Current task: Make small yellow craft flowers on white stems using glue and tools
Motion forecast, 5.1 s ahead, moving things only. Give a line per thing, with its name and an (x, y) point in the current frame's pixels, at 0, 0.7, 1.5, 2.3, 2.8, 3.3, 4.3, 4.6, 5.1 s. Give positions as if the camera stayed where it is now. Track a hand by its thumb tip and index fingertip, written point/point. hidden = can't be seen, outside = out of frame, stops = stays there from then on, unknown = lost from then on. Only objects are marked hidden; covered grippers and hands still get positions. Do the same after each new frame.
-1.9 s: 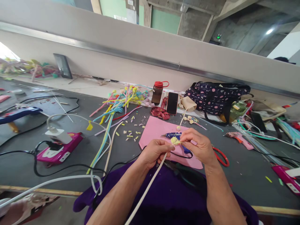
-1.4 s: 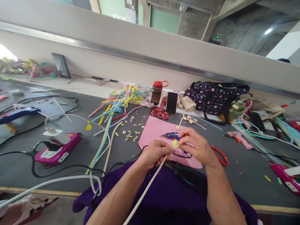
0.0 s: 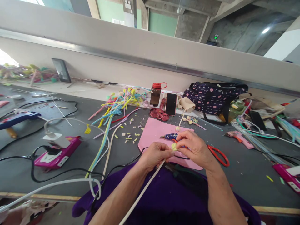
yellow craft flower on white stem: (174, 148) (173, 142) (170, 138) (166, 136) (168, 136) stops
left hand: (176, 152)/(172, 156) (172, 148)/(170, 152) (169, 143)/(170, 146) (168, 140)/(167, 144) (169, 142)/(168, 145) (171, 143)/(169, 145) (171, 142)/(168, 146) stops
right hand: (178, 147)/(176, 149) (184, 137)/(179, 132) (182, 135)/(177, 129) (173, 141)/(174, 144) (173, 142)/(172, 144) (174, 142)/(172, 143) (176, 141)/(174, 147) (173, 141)/(173, 148) (172, 143)/(171, 147)

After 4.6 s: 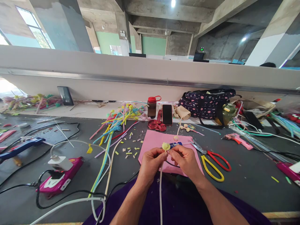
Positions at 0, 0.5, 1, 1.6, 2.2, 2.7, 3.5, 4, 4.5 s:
yellow craft flower on white stem: (166, 148) (167, 148) (167, 148) (164, 146) (165, 146) (163, 146) (159, 146) (157, 147) (160, 148)
left hand: (168, 153)/(167, 157) (169, 153)/(167, 158) (170, 154)/(169, 157) (165, 152)/(165, 157) (164, 152)/(167, 155) (163, 151)/(166, 154) (163, 151)/(162, 155) (164, 152)/(161, 156) (165, 153)/(165, 155)
right hand: (170, 151)/(171, 158) (170, 153)/(170, 157) (170, 152)/(171, 157) (174, 150)/(174, 156) (173, 150)/(173, 157) (173, 150)/(173, 157) (162, 159)/(164, 164) stops

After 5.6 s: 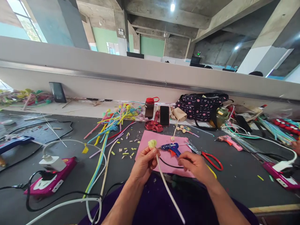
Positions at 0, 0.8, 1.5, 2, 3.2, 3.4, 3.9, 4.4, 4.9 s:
scissors with red and yellow handles: (204, 156) (202, 158) (210, 160) (198, 159) (167, 164) stops
right hand: (181, 159)/(179, 162) (205, 163)/(205, 154) (214, 166)/(212, 152) (195, 163)/(190, 148) (164, 171)/(165, 151) stops

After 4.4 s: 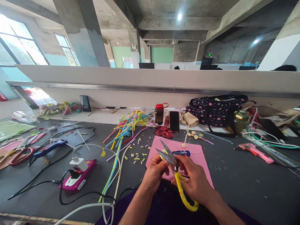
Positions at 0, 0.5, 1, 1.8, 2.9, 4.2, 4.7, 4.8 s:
scissors with red and yellow handles: (177, 172) (177, 172) (177, 172) (178, 172) (226, 179) (218, 179) stops
left hand: (170, 161)/(170, 160) (169, 161)/(170, 160) (169, 160)/(169, 160) (167, 159)/(167, 158) (164, 157)/(168, 160) (168, 157)/(173, 158) stops
right hand: (175, 179)/(174, 159) (175, 179)/(174, 158) (174, 178)/(174, 157) (175, 177)/(174, 158) (228, 183)/(229, 170) (167, 161)/(168, 169) stops

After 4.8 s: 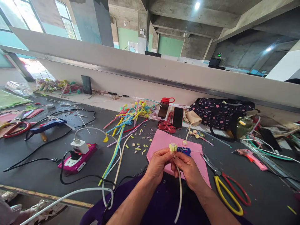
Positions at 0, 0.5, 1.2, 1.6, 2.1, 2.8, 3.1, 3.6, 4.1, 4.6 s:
yellow craft flower on white stem: (173, 148) (175, 150) (173, 149) (172, 150) (171, 148) (172, 148) (171, 149) (172, 146) (159, 140) (178, 159)
left hand: (175, 153)/(178, 157) (176, 154)/(180, 158) (176, 154)/(178, 159) (177, 155)/(176, 157) (175, 153)/(176, 155) (174, 153)/(176, 155) (174, 154)/(174, 155) (175, 153)/(176, 153) (166, 147)/(166, 149) (183, 168)/(181, 170)
right hand: (174, 157)/(172, 164) (175, 158)/(173, 165) (178, 158)/(175, 168) (177, 159)/(173, 169) (174, 159)/(172, 163) (174, 157)/(171, 163) (173, 158)/(170, 164) (176, 156)/(173, 162) (178, 166)/(175, 173) (211, 199)/(204, 185)

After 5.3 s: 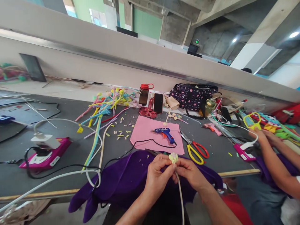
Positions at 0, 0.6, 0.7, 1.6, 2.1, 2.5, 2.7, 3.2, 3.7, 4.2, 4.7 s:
yellow craft flower on white stem: (173, 159) (177, 160) (176, 158) (173, 161) (176, 167) (175, 165) (174, 165) (174, 165) (175, 167) (185, 177) (184, 177)
left hand: (175, 166)/(177, 168) (179, 166)/(179, 169) (179, 166)/(179, 168) (177, 167)/(176, 169) (179, 172)/(177, 175) (180, 172)/(177, 173) (179, 170)/(176, 172) (178, 170)/(177, 171) (177, 171)/(178, 174) (180, 179)/(184, 182) (180, 180)/(183, 183)
right hand: (174, 169)/(173, 172) (177, 171)/(177, 174) (176, 169)/(176, 173) (174, 171)/(174, 175) (176, 175)/(175, 180) (178, 176)/(176, 181) (178, 175)/(176, 180) (176, 176)/(174, 181) (178, 177)/(174, 178) (184, 195)/(178, 168) (183, 193)/(177, 171)

